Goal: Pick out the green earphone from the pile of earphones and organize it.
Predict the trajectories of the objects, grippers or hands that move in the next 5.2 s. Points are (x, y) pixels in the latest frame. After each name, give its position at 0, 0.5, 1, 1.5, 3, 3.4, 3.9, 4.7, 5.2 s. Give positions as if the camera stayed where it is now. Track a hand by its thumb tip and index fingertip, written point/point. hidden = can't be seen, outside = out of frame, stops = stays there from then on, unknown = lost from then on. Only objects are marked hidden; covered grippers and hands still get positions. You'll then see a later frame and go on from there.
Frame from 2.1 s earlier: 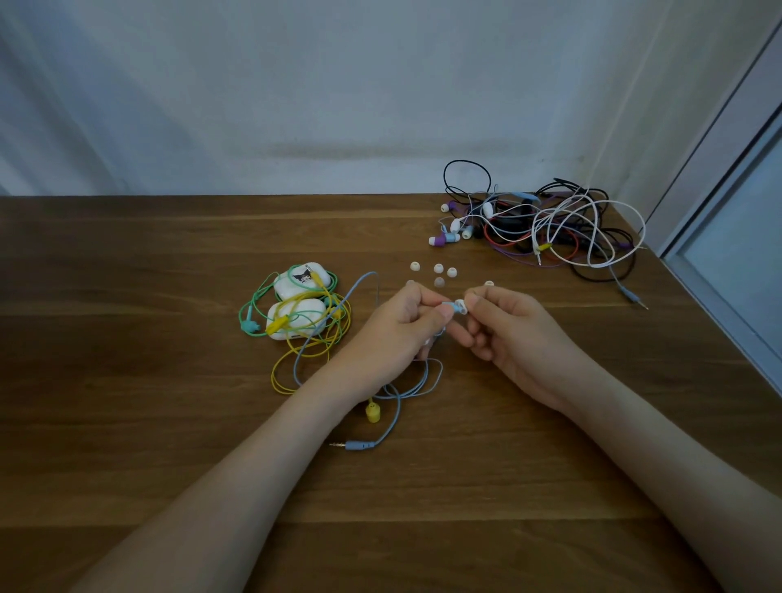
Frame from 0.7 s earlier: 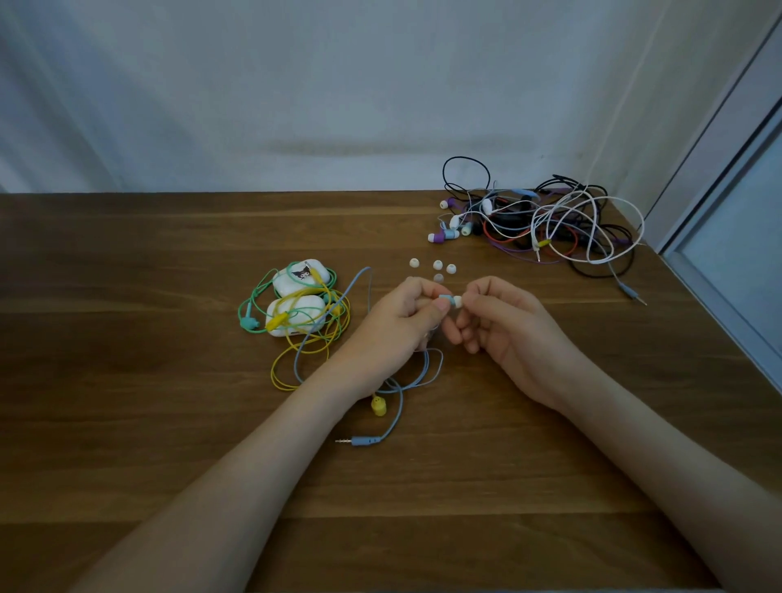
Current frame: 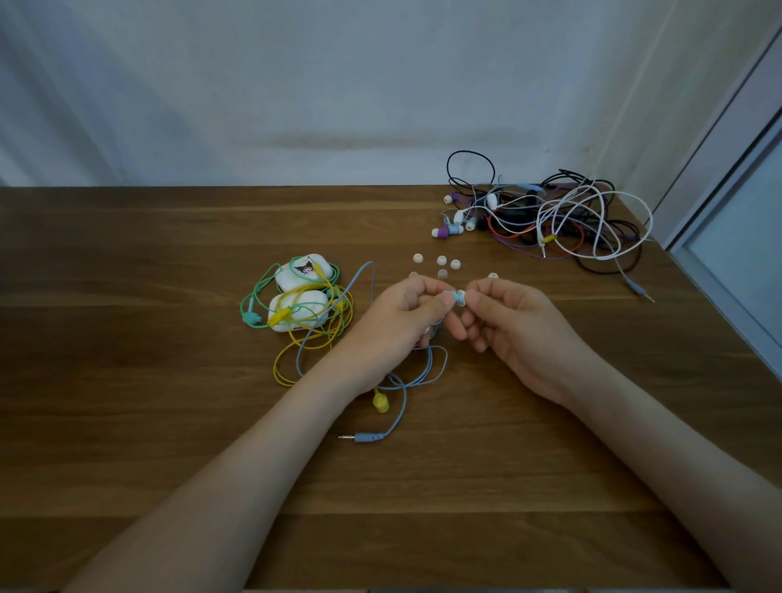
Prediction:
light blue wired earphone: (428, 358) (427, 358) (426, 365) (427, 357) (430, 357) (431, 358) (431, 360) (424, 363) (501, 348)
white silicone ear tip: (462, 297) (461, 300) (460, 303) (462, 294) (466, 297) (467, 299) (464, 304) (472, 270) hidden
left hand: (450, 293)/(462, 300) (449, 297)/(454, 303) (452, 304)/(452, 307) (449, 292)/(458, 293) (453, 296)/(463, 297) (455, 295)/(465, 299) (456, 301)/(460, 306) (464, 265)/(473, 271) (492, 190)/(464, 227)
right hand: (464, 297)/(452, 303) (461, 296)/(457, 315) (460, 301)/(454, 309) (468, 293)/(458, 297) (467, 297)/(457, 308) (468, 300)/(458, 308) (465, 301)/(460, 309) (423, 347)/(425, 268) (522, 289)/(520, 307)

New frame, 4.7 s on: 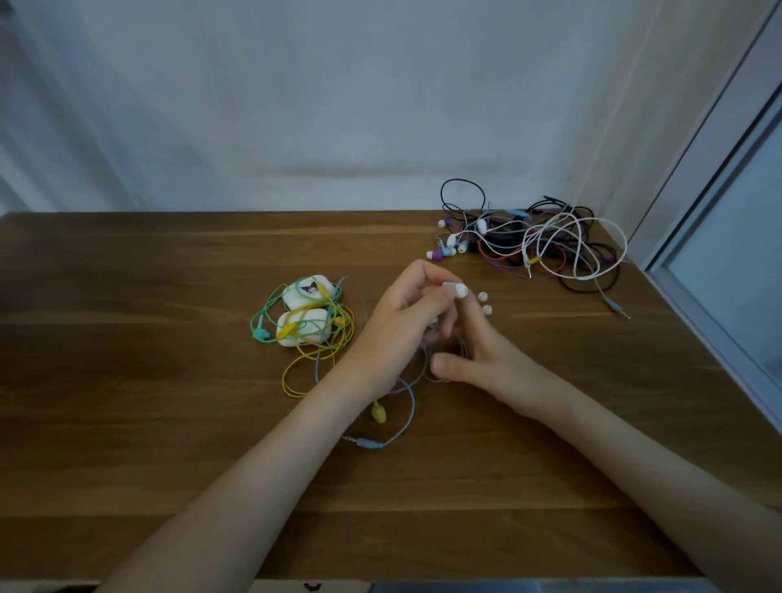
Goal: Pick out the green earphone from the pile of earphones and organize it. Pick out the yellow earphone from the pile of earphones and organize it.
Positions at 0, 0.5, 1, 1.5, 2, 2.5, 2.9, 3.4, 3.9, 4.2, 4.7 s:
light blue wired earphone: (419, 373) (483, 357) (564, 342) (561, 385) (586, 416) (577, 392) (521, 388) (612, 360) (638, 336) (633, 330) (633, 330)
green wired earphone: (283, 311) (283, 311) (283, 311) (283, 311) (283, 311) (283, 311) (283, 311) (283, 311) (283, 311) (283, 311) (336, 312)
left hand: (454, 286)/(462, 291) (475, 222)/(451, 254) (493, 368)/(494, 355) (588, 401)/(533, 333) (624, 369)/(616, 376) (506, 312)/(504, 278) (413, 347)/(394, 354) (654, 281)/(646, 304) (618, 282)/(602, 296) (566, 296)/(562, 303) (335, 292)/(335, 275)
right hand: (418, 358)/(420, 288) (506, 307)/(505, 322) (658, 264)/(654, 279) (604, 392)/(600, 380) (580, 421)/(560, 292) (608, 328)/(599, 324) (589, 330)/(574, 294) (645, 291)/(627, 298) (642, 321)/(630, 275) (656, 270)/(635, 232) (368, 296)/(356, 268)

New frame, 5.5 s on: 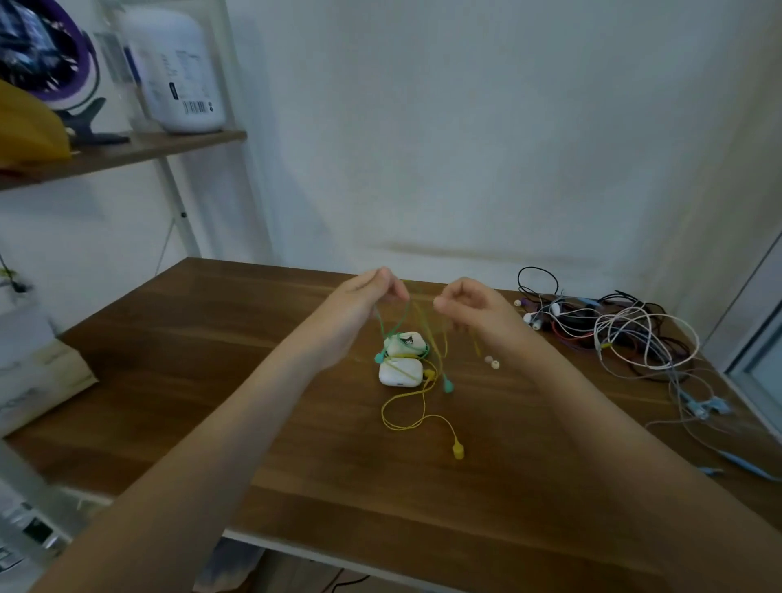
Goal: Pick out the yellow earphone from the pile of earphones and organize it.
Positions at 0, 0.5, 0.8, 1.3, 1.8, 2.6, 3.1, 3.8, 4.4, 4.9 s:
green wired earphone: (401, 328) (419, 305) (404, 301) (394, 301) (357, 282) (305, 255) (370, 287) (366, 287) (508, 356) (526, 424)
left hand: (389, 268)/(404, 299) (395, 231)/(414, 256) (367, 199)/(368, 225) (352, 278)/(348, 303) (299, 250)/(317, 252) (286, 269)/(306, 263) (398, 259)/(390, 302) (372, 237)/(368, 265) (546, 326)/(520, 352) (493, 418)/(526, 409)
right hand: (432, 300)/(439, 306) (417, 309)/(395, 298) (417, 321)/(428, 335) (441, 319)/(443, 320) (427, 336)/(426, 345) (419, 222)/(405, 235) (405, 227)/(395, 234) (371, 319)/(364, 326) (539, 298)/(493, 336) (575, 424)/(545, 398)

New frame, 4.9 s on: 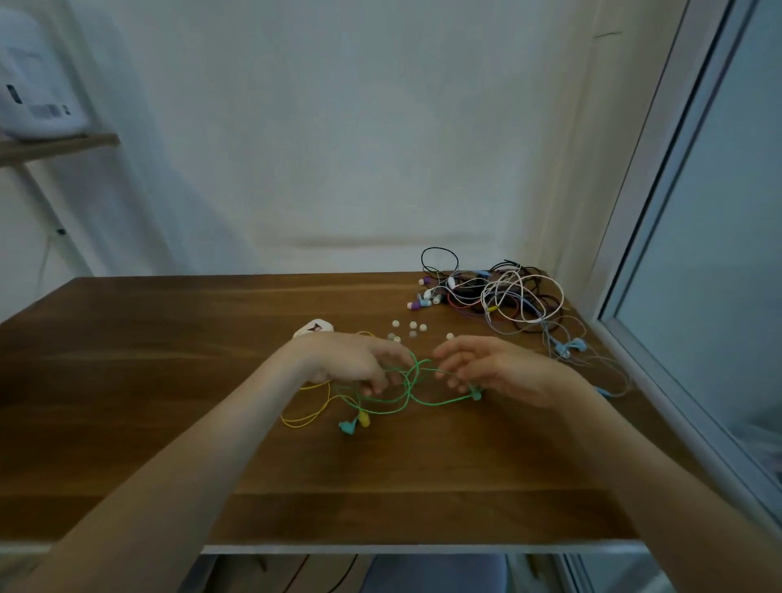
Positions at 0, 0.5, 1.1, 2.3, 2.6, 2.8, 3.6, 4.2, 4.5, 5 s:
green wired earphone: (409, 385) (394, 384) (393, 404) (399, 420) (399, 414) (401, 415) (399, 418) (392, 395) (394, 402) (396, 401)
yellow wired earphone: (318, 401) (318, 401) (318, 401) (306, 392) (302, 391) (281, 375) stops
left hand: (384, 387)/(415, 374) (369, 354)/(374, 364) (409, 385)/(404, 398) (326, 360)/(328, 363) (321, 333)/(336, 341) (377, 342)/(393, 341) (390, 375)/(377, 387) (410, 329)/(419, 333) (414, 341)/(416, 337) (410, 340)/(417, 340)
right hand: (458, 379)/(432, 361) (462, 387)/(457, 380) (418, 372)/(408, 366) (389, 395)/(382, 388) (405, 378)/(394, 386) (411, 389)/(399, 385) (407, 398)/(399, 390) (413, 331)/(407, 324) (432, 320)/(419, 314) (447, 340)/(446, 339)

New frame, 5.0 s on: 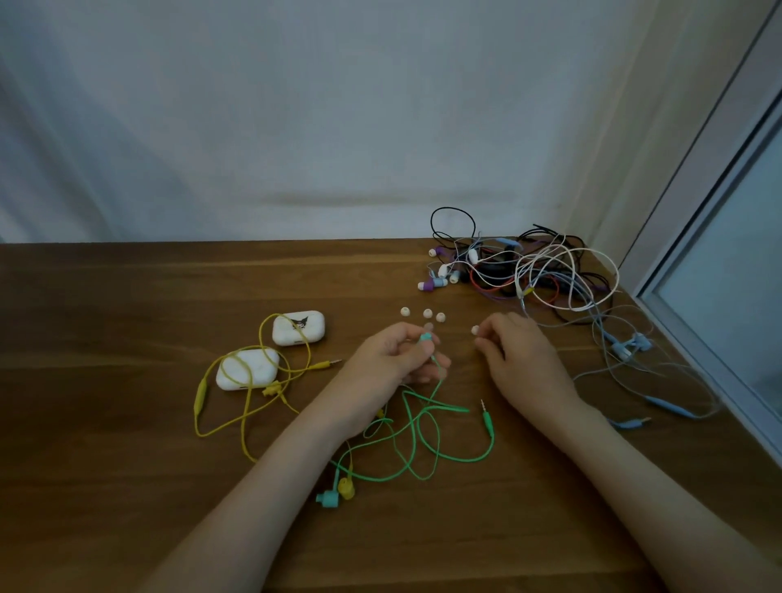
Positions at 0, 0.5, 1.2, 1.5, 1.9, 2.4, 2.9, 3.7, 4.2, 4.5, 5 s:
white silicone ear tip: (465, 347) (447, 346) (447, 345) (451, 350) (451, 348) (450, 345) stops
left hand: (432, 342)/(441, 343) (433, 352)/(447, 359) (439, 351)/(451, 355) (437, 347)/(452, 352) (441, 348)/(453, 353) (443, 347)/(450, 348) (441, 347)/(446, 352) (440, 343)/(449, 347) (439, 343)/(454, 346) (435, 340)/(452, 340) (436, 341)/(453, 353)
right hand: (475, 337)/(474, 335) (452, 349)/(447, 342) (449, 345)/(437, 348) (448, 346)/(441, 352) (450, 345)/(439, 351) (452, 340)/(439, 349) (449, 340)/(440, 348) (450, 338)/(440, 345) (449, 340)/(446, 342) (447, 343)/(444, 337) (445, 345)/(443, 337)

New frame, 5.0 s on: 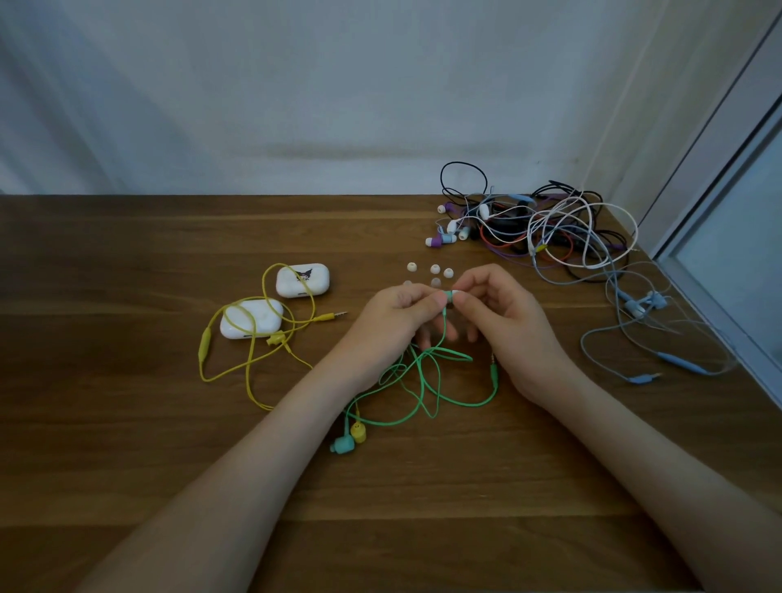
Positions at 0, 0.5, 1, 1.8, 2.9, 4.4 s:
green wired earphone: (425, 372) (361, 377) (389, 352) (424, 357) (410, 239) (358, 282)
yellow wired earphone: (266, 337) (266, 337) (266, 337) (266, 337) (284, 396) (275, 402)
white silicone ear tip: (452, 296) (398, 250) hidden hidden hidden hidden
left hand: (443, 293)/(460, 306) (392, 251)/(404, 248) (322, 236)/(329, 245) (377, 338)/(374, 341) (324, 363)/(308, 362) (387, 175)/(374, 250)
right hand: (453, 297)/(450, 289) (385, 375)/(376, 373) (385, 417)/(360, 404) (443, 342)/(429, 343) (414, 216)/(408, 225) (453, 249)/(442, 242)

